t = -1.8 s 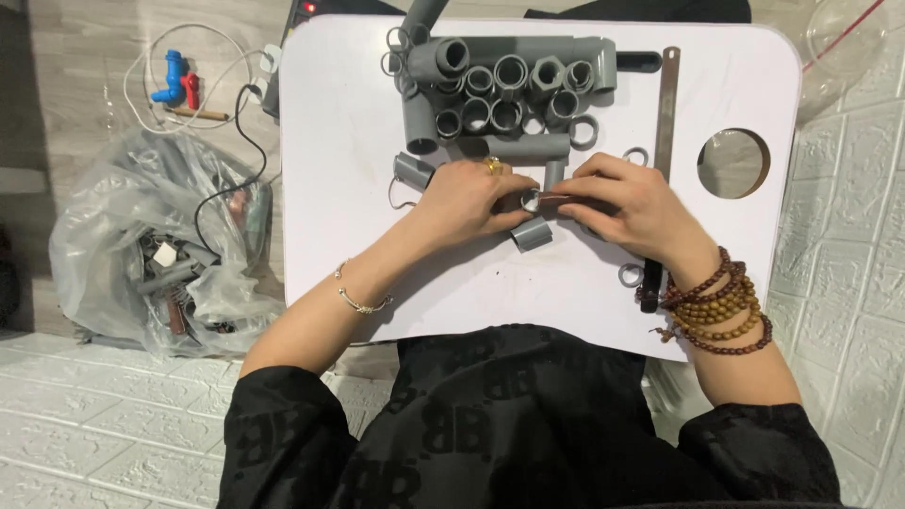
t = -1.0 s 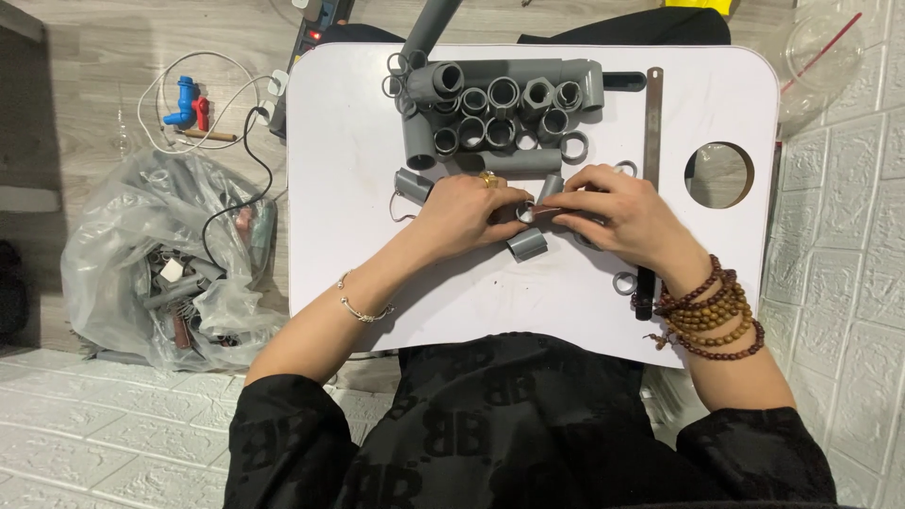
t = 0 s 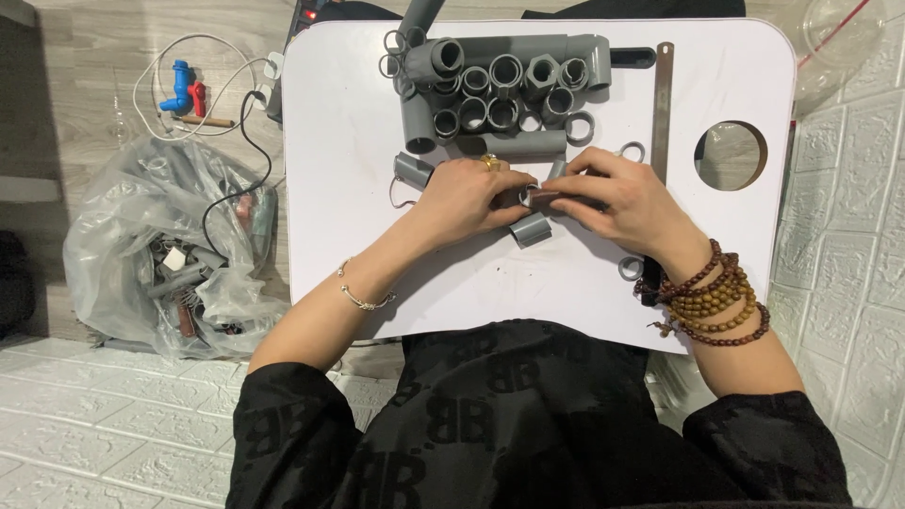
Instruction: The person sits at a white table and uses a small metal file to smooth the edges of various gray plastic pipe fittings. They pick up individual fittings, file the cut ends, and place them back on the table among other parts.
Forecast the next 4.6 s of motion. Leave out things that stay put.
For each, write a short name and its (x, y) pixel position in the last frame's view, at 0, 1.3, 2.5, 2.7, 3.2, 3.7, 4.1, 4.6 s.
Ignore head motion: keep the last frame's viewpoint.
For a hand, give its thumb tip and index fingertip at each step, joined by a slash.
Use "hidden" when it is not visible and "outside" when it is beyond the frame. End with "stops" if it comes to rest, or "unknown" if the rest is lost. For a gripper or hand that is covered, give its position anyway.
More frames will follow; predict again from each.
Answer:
brown-handled small file: (566, 201) (565, 204) (568, 187) (566, 192) (561, 194) (563, 193) (558, 196) (562, 182)
left hand: (525, 214)/(530, 183) (524, 215)/(531, 184) (525, 214)/(526, 185) (525, 209)/(517, 183) (523, 210)/(513, 186) stops
right hand: (555, 201)/(552, 189) (558, 204)/(554, 194) (563, 190)/(559, 172) (558, 195)/(553, 176) (550, 196)/(544, 180) (552, 194)/(544, 179) (552, 192)/(540, 176) (557, 184)/(534, 179)

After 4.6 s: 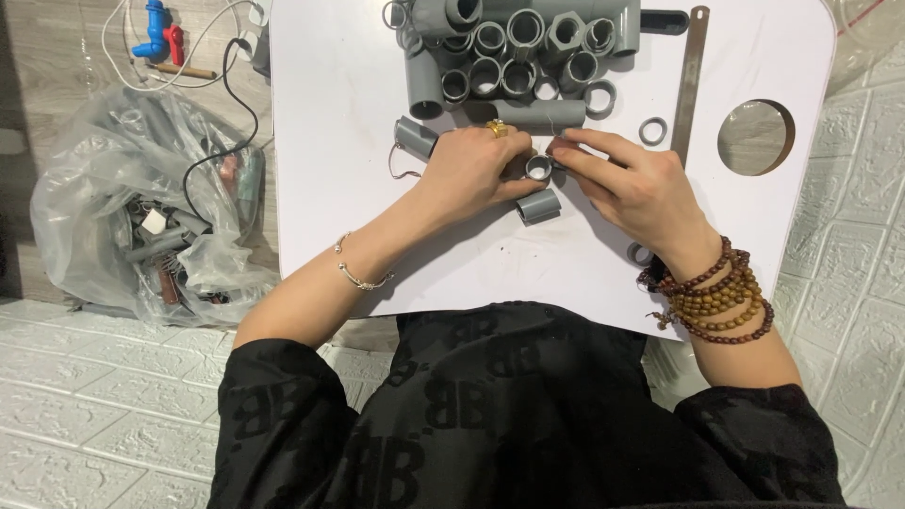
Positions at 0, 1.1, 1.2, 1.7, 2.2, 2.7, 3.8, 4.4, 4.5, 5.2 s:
brown-handled small file: (580, 157) (574, 155) (573, 155) (575, 155) (583, 159) (584, 158) (600, 129) (579, 147) (578, 147) (564, 158)
small gray pipe fitting: (539, 168) (537, 167) (537, 167) (537, 169) (545, 149) (553, 148) (542, 159) (539, 157) (538, 159) (529, 162)
left hand: (537, 188)/(524, 162) (534, 185)/(523, 162) (534, 186)/(522, 162) (536, 187)/(522, 165) (553, 165)/(539, 132) (551, 165)/(547, 151) (535, 160)/(547, 123) (535, 181)/(541, 143) (531, 183)/(541, 144) (531, 183)/(532, 153)
right hand: (574, 158)/(550, 152) (569, 162)/(547, 154) (570, 166)/(547, 156) (572, 176)/(546, 155) (573, 167)/(574, 135) (597, 149)/(580, 135) (594, 153)/(567, 138) (578, 172)/(552, 156) (577, 172)/(552, 157) (570, 174)/(547, 162)

